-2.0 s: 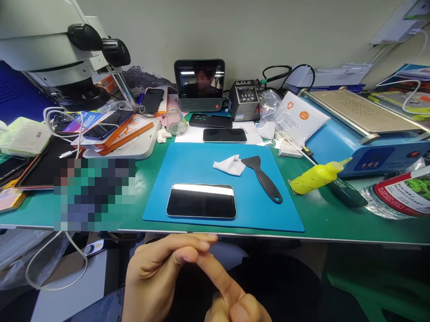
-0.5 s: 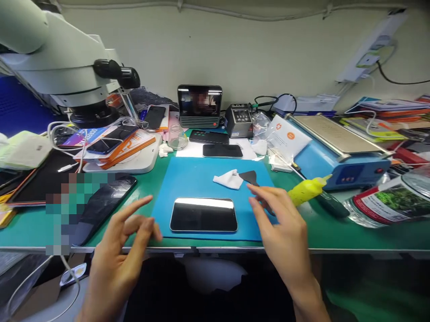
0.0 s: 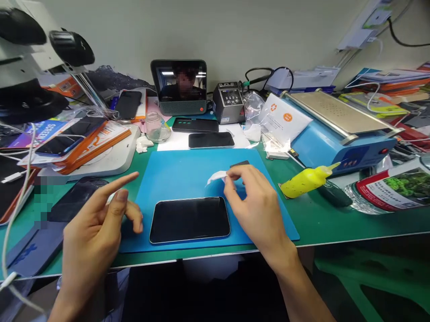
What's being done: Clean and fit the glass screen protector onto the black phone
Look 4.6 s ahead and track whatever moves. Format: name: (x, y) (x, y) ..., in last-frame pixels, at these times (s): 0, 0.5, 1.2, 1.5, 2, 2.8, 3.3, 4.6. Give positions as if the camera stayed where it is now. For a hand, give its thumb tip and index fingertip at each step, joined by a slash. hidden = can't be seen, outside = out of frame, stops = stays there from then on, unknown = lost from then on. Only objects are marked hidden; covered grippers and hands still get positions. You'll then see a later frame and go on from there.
white cleaning cloth: (218, 177) (243, 197) (216, 208) (220, 220) (225, 216) (220, 197) (217, 203) (239, 213)
black phone with silver edge: (190, 220) (191, 218) (191, 215) (188, 214) (188, 215) (187, 212) (178, 211) (189, 217)
left hand: (132, 190)/(136, 172) (177, 244)/(174, 192) (180, 243)/(173, 189) (181, 243)/(174, 186) (181, 237)/(175, 186) (169, 248)/(172, 191) (165, 237)/(161, 184) (159, 240)/(159, 193)
right hand: (229, 177)/(225, 178) (254, 201)/(255, 190) (237, 216)/(221, 203) (240, 236)/(221, 223) (238, 231)/(223, 217) (235, 215)/(217, 200) (232, 225)/(207, 204) (251, 198)/(240, 188)

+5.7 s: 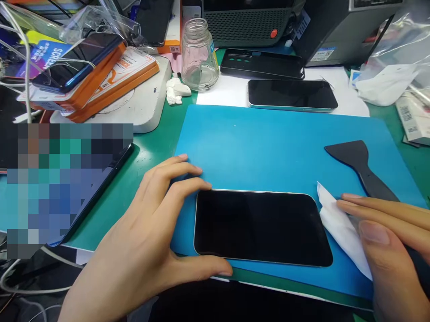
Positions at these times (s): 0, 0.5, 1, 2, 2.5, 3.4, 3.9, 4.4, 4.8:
black phone with silver edge: (261, 227) (259, 226) (260, 229) (270, 233) (270, 236) (269, 236) (270, 236) (270, 234) (269, 231)
left hand: (229, 255)/(209, 185) (220, 252)/(207, 189) (216, 253)/(211, 192) (189, 249)/(226, 217) (195, 258)/(227, 224) (194, 251)/(222, 226) (194, 248)/(221, 221) (194, 249)/(218, 223) (196, 246)/(216, 219)

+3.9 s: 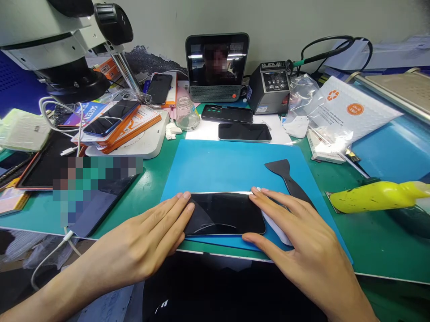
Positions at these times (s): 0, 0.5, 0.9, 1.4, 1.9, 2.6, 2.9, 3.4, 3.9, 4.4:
black phone with silver edge: (223, 215) (223, 213) (223, 212) (223, 211) (223, 212) (228, 215) (228, 218) (230, 222) (224, 216) (215, 196)
glass screen protector: (223, 213) (223, 212) (223, 211) (223, 211) (223, 211) (225, 213) (225, 214) (225, 209) (198, 165) (191, 206)
left hand: (179, 227)/(195, 208) (179, 227)/(194, 209) (180, 226)/(192, 207) (174, 225)/(188, 211) (175, 230)/(186, 208) (179, 229)/(197, 212) (175, 230)/(197, 216) (173, 206)/(194, 200) (132, 146)/(152, 164) (116, 183)/(147, 195)
right hand: (247, 226)/(251, 195) (248, 227)/(251, 194) (249, 227)/(251, 195) (249, 227)/(251, 196) (248, 227)/(250, 196) (249, 228)/(255, 196) (248, 229)/(257, 192) (248, 231)/(264, 183) (250, 227)/(261, 181) (239, 204)/(244, 164)

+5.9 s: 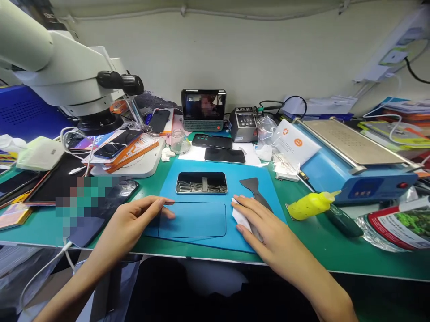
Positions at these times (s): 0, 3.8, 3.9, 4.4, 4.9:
glass screen protector: (192, 220) (208, 223) stops
yellow squeeze bottle: (310, 206) (255, 265) (259, 258) (254, 257) (254, 248)
left hand: (168, 198)/(173, 203) (185, 236)/(186, 204) stops
right hand: (239, 224)/(229, 202) (254, 264)/(248, 242) (257, 258)/(251, 236) (260, 259)/(252, 238) (258, 253)/(253, 231)

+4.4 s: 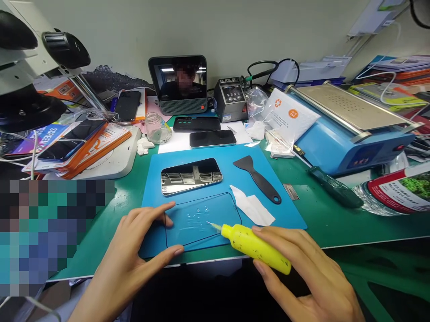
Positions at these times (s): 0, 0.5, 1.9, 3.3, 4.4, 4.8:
white cleaning cloth: (253, 207) (253, 207) (253, 207) (243, 293) outside outside
yellow squeeze bottle: (256, 248) (257, 239) (327, 192) (320, 192) stops
left hand: (179, 239)/(175, 204) (175, 237)/(172, 202) (179, 241)/(174, 204) outside/(194, 291) outside outside
right hand: (265, 254)/(255, 233) (262, 248)/(255, 225) (307, 198)/(329, 181) (268, 279)/(254, 306) outside outside

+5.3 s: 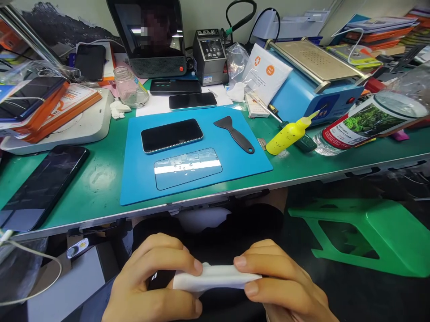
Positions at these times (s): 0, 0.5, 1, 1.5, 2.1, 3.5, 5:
white cleaning cloth: (216, 279) (228, 237) (229, 252) (210, 241) (213, 259) (244, 189) (206, 172)
left hand: (188, 295)/(204, 306) (166, 243)/(187, 229) (221, 247)/(219, 249) (209, 232)/(208, 233) (195, 253)/(200, 271) unknown
right hand: (265, 280)/(251, 293) (239, 242)/(238, 253) (242, 231)/(230, 222) (220, 241)/(204, 235) (226, 251)/(225, 260) (201, 192)/(196, 172) (215, 166)/(199, 162)

